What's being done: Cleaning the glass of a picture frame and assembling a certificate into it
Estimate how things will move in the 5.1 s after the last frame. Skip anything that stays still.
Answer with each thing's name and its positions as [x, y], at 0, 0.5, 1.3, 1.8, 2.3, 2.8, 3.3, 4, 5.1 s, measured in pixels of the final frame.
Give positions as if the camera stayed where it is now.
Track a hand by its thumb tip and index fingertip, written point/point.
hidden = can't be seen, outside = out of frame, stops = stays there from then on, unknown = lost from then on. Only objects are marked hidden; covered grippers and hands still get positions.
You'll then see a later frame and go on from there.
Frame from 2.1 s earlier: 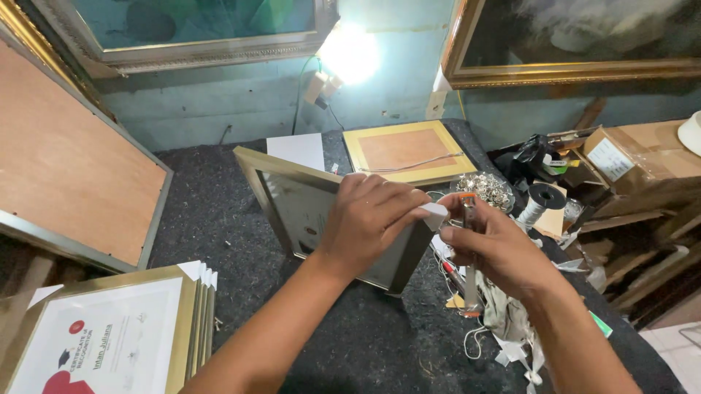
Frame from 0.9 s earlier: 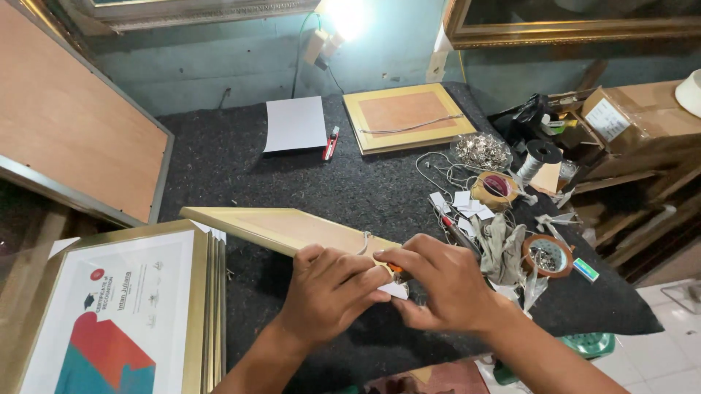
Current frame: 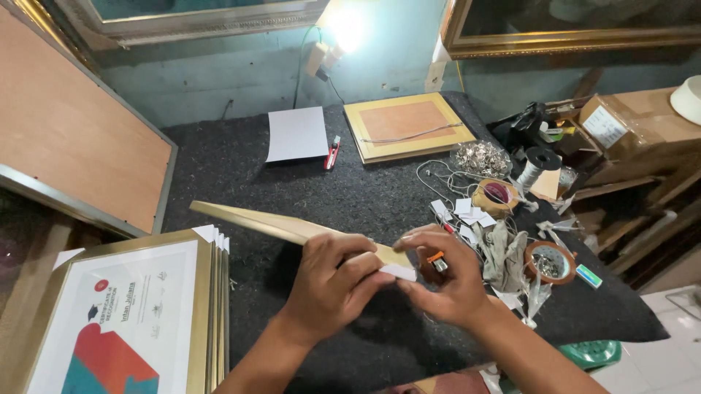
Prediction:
gold picture frame with certificate: [294, 232] [377, 176] [386, 160] [354, 188] [354, 183] [352, 178] [349, 176] [350, 175] [354, 172]
orange and metal stapler: [437, 262] [507, 172] [538, 207] [481, 218] [505, 207] [497, 196] [461, 192] [454, 197] [462, 205]
white paper corner protector: [399, 271] [485, 162] [449, 203] [430, 225] [430, 219] [430, 218] [431, 213] [429, 215] [435, 207]
white paper corner protector: hidden hidden hidden [464, 205] [481, 207] [473, 178] [445, 168] [446, 158] [447, 166]
left hand: [388, 274]/[378, 262] [296, 161]/[247, 148] [421, 140]/[404, 130] [387, 182]/[379, 162] [387, 179]/[379, 158] [418, 179]/[412, 149] [445, 173]/[435, 152] [448, 157]/[427, 154] [451, 160]/[453, 155]
right hand: [400, 278]/[406, 243] [486, 163]/[482, 153] [529, 203]/[527, 195] [464, 227]/[470, 211] [495, 204]/[502, 204] [485, 177]/[489, 177] [451, 174]/[458, 178] [439, 191]/[459, 167] [448, 176]/[447, 173]

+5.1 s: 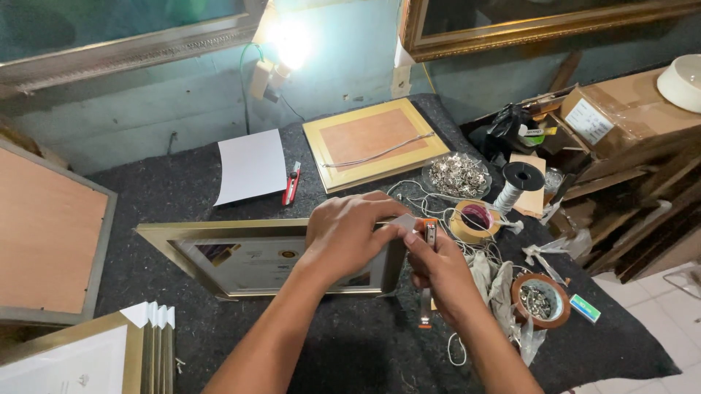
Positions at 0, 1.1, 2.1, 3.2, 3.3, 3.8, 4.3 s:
gold picture frame with certificate: [279, 258] [260, 339] [252, 357] [262, 267] [262, 261] [271, 248] [291, 234]
orange and metal stapler: [426, 271] [418, 320] [415, 351] [441, 250] [438, 238] [429, 238] [421, 262]
white paper corner protector: [388, 293] hidden hidden [371, 313] [369, 307] [364, 296] [365, 294]
white paper corner protector: [404, 224] [413, 351] [407, 374] [397, 260] [397, 256] [397, 238] [405, 245]
left hand: [402, 230]/[406, 220] [404, 354]/[412, 344] [402, 378]/[402, 371] [388, 260]/[379, 258] [388, 255]/[380, 251] [391, 237]/[383, 231] [396, 244]/[389, 216]
right hand: [406, 237]/[407, 230] [419, 357]/[403, 305] [417, 375]/[402, 344] [408, 254]/[403, 248] [406, 251]/[406, 248] [416, 241]/[403, 226] [401, 249]/[399, 228]

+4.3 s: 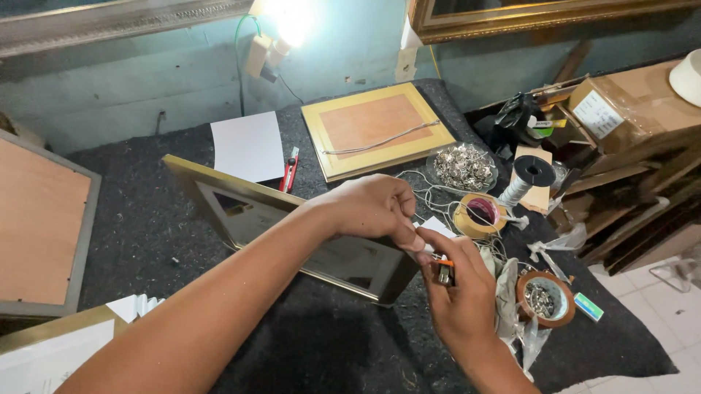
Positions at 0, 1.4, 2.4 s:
gold picture frame with certificate: [301, 235] [261, 281] [250, 322]
orange and metal stapler: [445, 270] [434, 296] [398, 349]
white paper corner protector: [425, 250] [404, 326] [394, 378]
left hand: [418, 249]/[409, 218] [400, 328]/[399, 316] [389, 387]/[385, 367]
right hand: [422, 256]/[421, 232] [435, 288]/[435, 316] [386, 383]/[379, 332]

